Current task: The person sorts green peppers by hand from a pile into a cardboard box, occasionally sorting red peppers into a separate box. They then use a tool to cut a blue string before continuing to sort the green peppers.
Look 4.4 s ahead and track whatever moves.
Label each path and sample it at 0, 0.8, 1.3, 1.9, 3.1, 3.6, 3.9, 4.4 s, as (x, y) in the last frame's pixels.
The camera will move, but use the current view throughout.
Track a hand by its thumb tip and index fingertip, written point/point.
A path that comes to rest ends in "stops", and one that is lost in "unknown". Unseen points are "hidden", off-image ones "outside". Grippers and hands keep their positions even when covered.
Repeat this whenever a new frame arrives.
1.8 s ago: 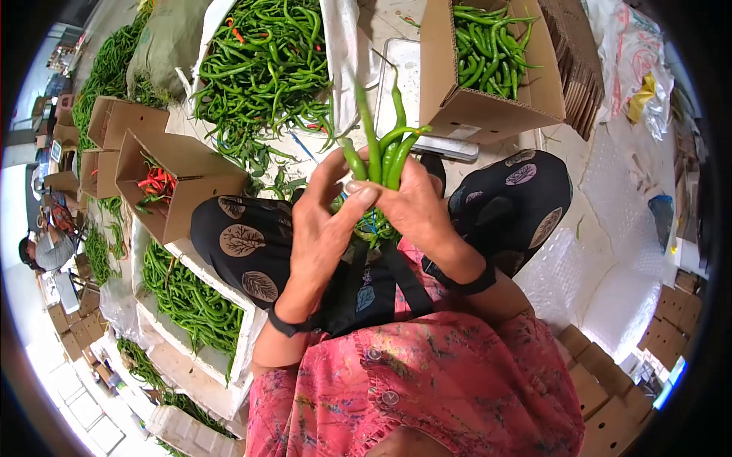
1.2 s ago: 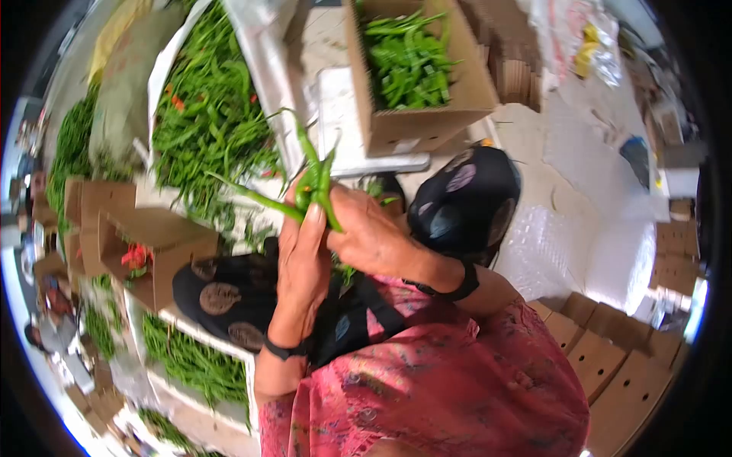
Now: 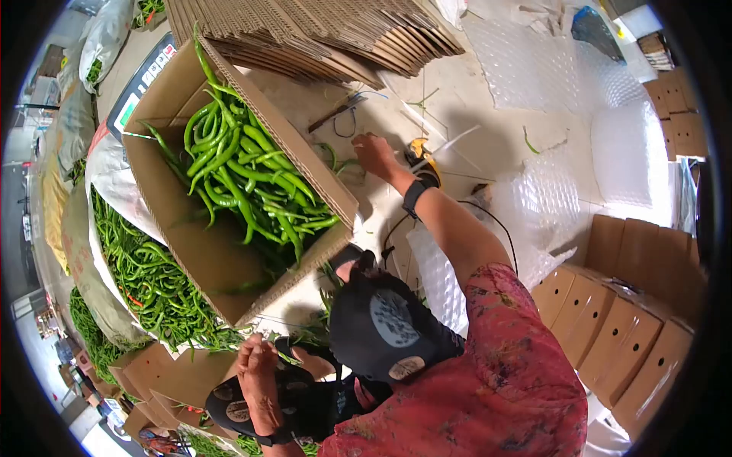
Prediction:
metal cutting tool: (335, 113) (347, 106) (382, 88) (222, 334) (217, 324) (211, 322) (211, 321) (218, 327)
blue string: (255, 329) (255, 329) (255, 329) (254, 325) (249, 328) (248, 328) (249, 328) (243, 342)
left hand: (258, 347)/(259, 340) (173, 373)/(177, 366) (238, 340)/(238, 334) (230, 324)/(233, 320) (226, 325)/(230, 319) (226, 325)/(230, 321) (227, 327)/(230, 321) (225, 342)/(228, 336)
right hand: (357, 148)/(354, 145) (343, 139)/(339, 131) (428, 115)/(412, 107) (243, 323)/(244, 318) (240, 315)/(236, 311) (235, 318)/(231, 315) (237, 318)/(232, 315) (242, 319)/(239, 314)

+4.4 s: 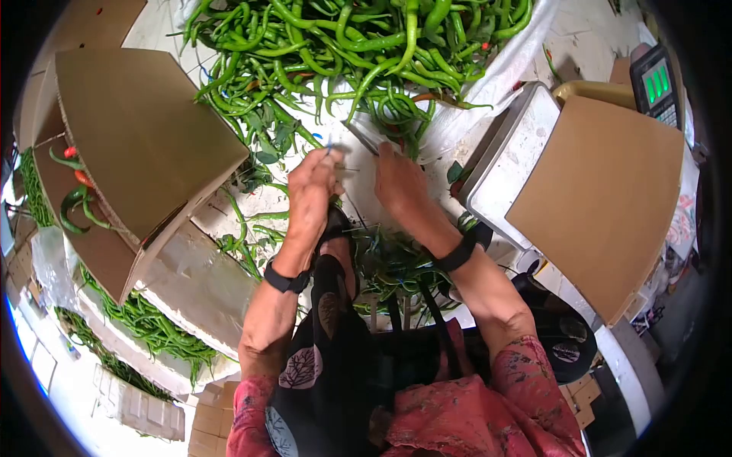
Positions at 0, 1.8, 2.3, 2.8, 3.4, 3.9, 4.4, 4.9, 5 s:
large bunch of long curly green peppers: hidden hidden hidden hidden (253, 29) (255, 54) (239, 112) (580, 353) hidden
left hand: (330, 161)/(343, 159) (257, 337)/(246, 321) (280, 270)/(274, 259) (271, 135)/(266, 112) (284, 30)/(267, 35) (289, 71)/(278, 66) (306, 188)/(244, 139) (515, 426)/(554, 293) outside/(639, 405)
right hand: (384, 166)/(387, 156) (563, 263)/(560, 256) (612, 376)/(616, 365) (470, 231)/(457, 222) (400, 162)/(394, 157) (396, 195)/(393, 190) (422, 208)/(419, 201) (530, 240)/(519, 222) (563, 267)/(552, 244)

